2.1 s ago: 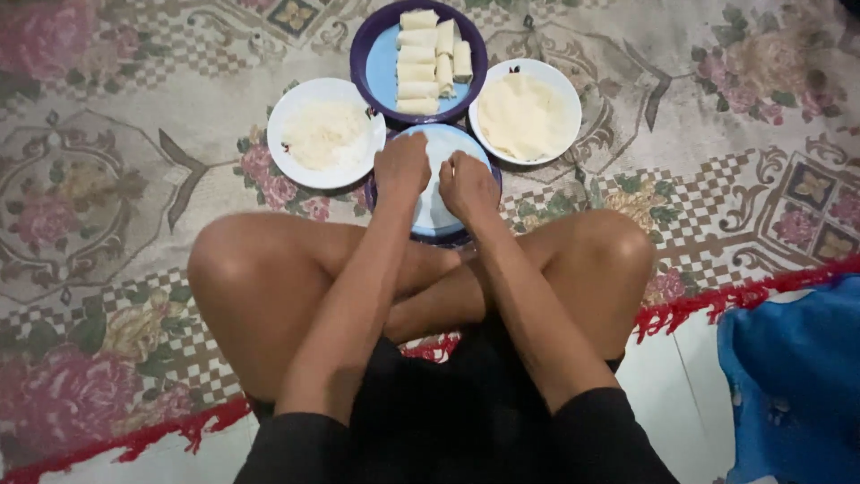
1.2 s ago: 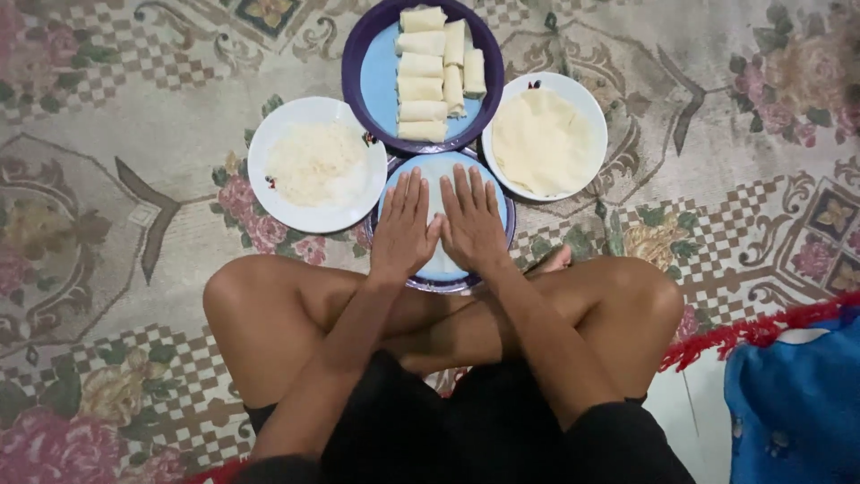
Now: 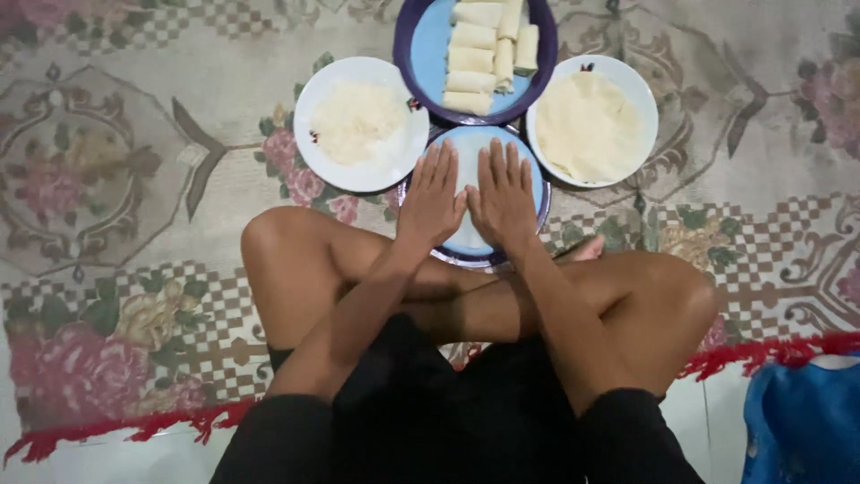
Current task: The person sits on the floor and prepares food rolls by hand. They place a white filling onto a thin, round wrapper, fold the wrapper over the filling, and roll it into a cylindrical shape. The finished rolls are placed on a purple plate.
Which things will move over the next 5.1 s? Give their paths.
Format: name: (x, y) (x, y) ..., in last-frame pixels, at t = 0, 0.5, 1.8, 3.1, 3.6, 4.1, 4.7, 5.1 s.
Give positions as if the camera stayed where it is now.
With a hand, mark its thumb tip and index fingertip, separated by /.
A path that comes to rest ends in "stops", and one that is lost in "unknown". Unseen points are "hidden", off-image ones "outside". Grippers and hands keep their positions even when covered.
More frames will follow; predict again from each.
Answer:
clump of white shredded filling: hidden hidden (387, 136) (382, 136) (366, 141) (374, 154) (378, 154) (376, 147)
left hand: (467, 190)/(456, 150) (405, 173)/(395, 181) (378, 143)/(382, 132) (370, 140)/(368, 124) (368, 149)/(356, 133) (363, 144)/(366, 154) (372, 151)/(366, 157) (353, 147)/(356, 127)
right hand: (466, 187)/(482, 150) (449, 170)/(455, 138) (407, 131)/(393, 118) (406, 127)/(395, 113) (391, 135)/(376, 131) (390, 160)/(390, 155) (387, 147)/(385, 138) (389, 136)/(385, 135)

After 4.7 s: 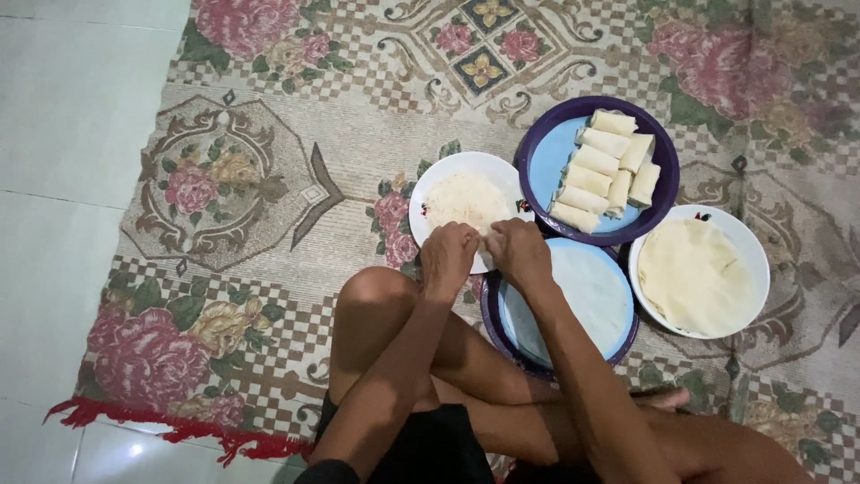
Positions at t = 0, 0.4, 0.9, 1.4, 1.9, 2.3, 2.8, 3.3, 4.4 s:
clump of white shredded filling: (482, 242) (484, 238) (490, 237) (484, 235) (483, 238) (480, 237) (513, 254) (564, 332) (553, 337)
left hand: (479, 239)/(471, 242) (465, 233)/(472, 215) (469, 237)/(479, 219) (468, 234)/(481, 219) (468, 233)/(474, 215) (477, 242)/(483, 219) (509, 250)/(515, 238) (556, 329)/(568, 321) (550, 336)/(550, 331)
right hand: (493, 238)/(493, 229) (500, 231)/(495, 227) (513, 229)/(504, 217) (493, 230)/(490, 226) (497, 240)/(493, 235) (491, 236)/(486, 233) (524, 256)/(521, 243) (579, 339)/(573, 316) (567, 340)/(563, 332)

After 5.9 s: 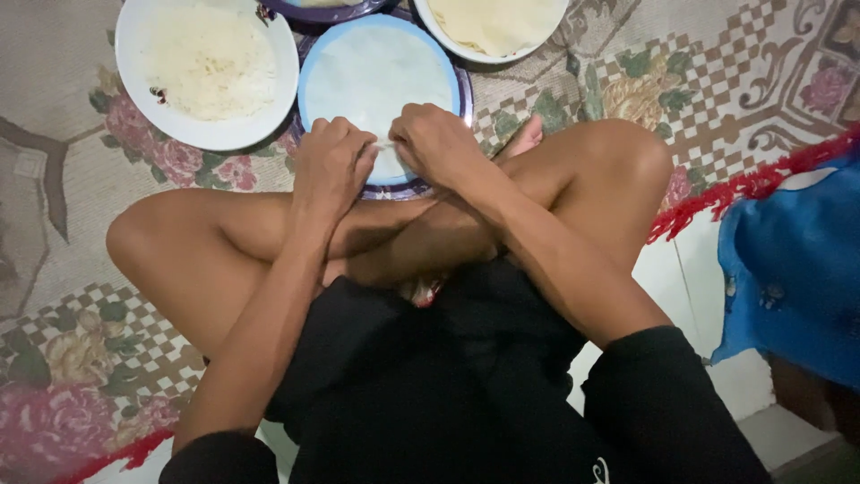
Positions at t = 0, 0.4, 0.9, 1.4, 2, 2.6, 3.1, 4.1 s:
left hand: (373, 146)/(373, 142) (368, 141)/(376, 133) (380, 148)/(374, 133) (367, 137)/(360, 94) (377, 131)/(384, 121) (378, 136)/(378, 132) (372, 134)/(377, 132) (381, 160)/(379, 147)
right hand: (402, 144)/(399, 143) (398, 134)/(401, 138) (388, 136)/(376, 129) (391, 124)/(381, 117) (404, 120)/(401, 127) (404, 124)/(403, 130) (399, 136)/(407, 140) (403, 144)/(399, 137)

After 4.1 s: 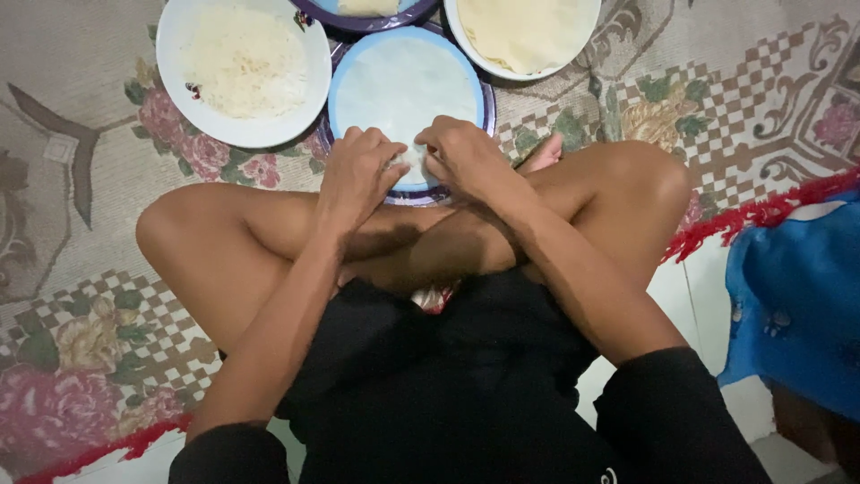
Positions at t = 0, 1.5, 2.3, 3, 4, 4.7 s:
small pinch of white shredded filling: hidden hidden hidden hidden (275, 84) (276, 57)
left hand: (404, 167)/(404, 154) (391, 145)/(394, 143) (393, 148)/(392, 155) (381, 143)/(384, 145) (256, 73)/(259, 63) (290, 66)/(258, 13)
right hand: (428, 154)/(424, 147) (435, 158)/(429, 144) (421, 144)/(428, 148) (433, 137)/(416, 130) (302, 46)/(308, 61) (280, 44)/(284, 53)

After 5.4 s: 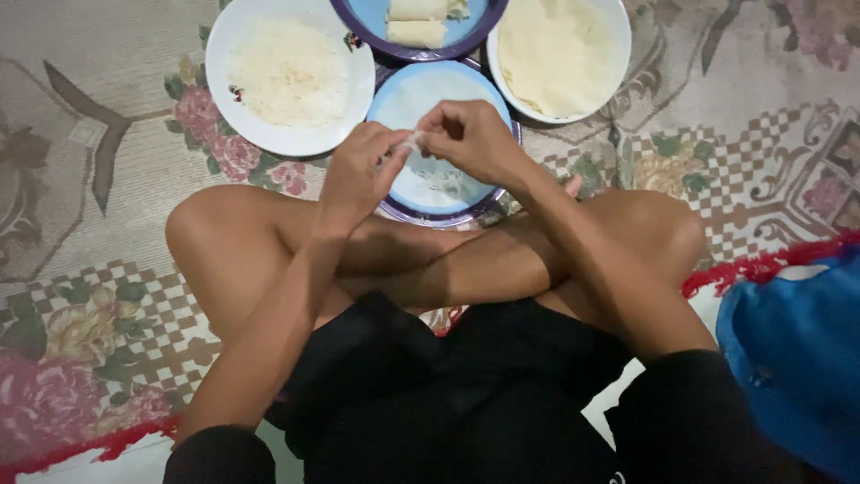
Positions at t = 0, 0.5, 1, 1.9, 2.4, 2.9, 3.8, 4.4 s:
small pinch of white shredded filling: (413, 140) (441, 176) (440, 170) (442, 172) hidden hidden hidden hidden
left hand: (411, 147)/(414, 134) (428, 175)/(435, 167) (433, 177)/(444, 154) (432, 186)/(437, 166) (430, 172)/(432, 163) (430, 170)/(439, 152) (420, 173)/(418, 168) (429, 174)/(429, 166)
right hand: (419, 142)/(417, 137) (458, 174)/(458, 176) (442, 180)/(440, 162) (460, 172)/(452, 169) (448, 166)/(443, 166) (451, 172)/(453, 174) (457, 179)/(456, 165) (453, 173)/(450, 165)

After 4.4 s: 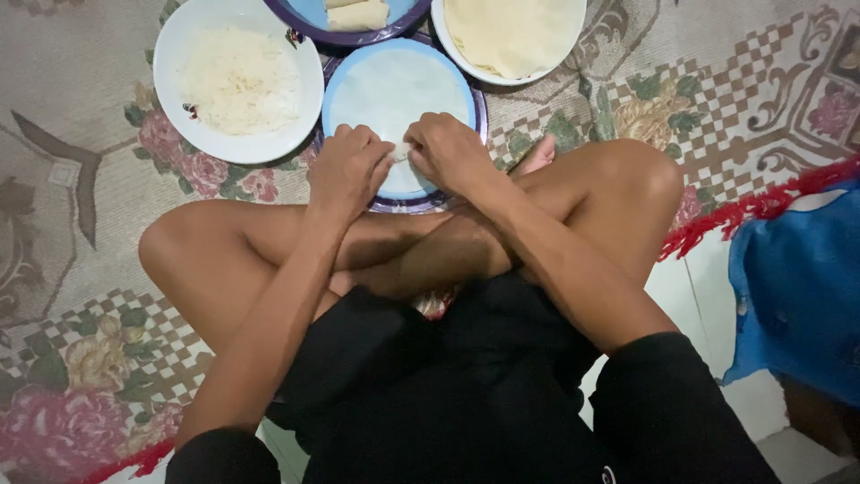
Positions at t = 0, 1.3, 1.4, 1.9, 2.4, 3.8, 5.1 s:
left hand: (390, 157)/(389, 149) (387, 151)/(387, 153) (391, 151)/(384, 154) (393, 151)/(390, 140) (394, 148)/(377, 159) (378, 143)/(358, 172) (407, 185)/(404, 102)
right hand: (415, 152)/(412, 145) (425, 146)/(416, 147) (418, 146)/(419, 145) (427, 148)/(420, 136) (408, 144)/(410, 143) (424, 137)/(432, 149) (366, 151)/(397, 201)

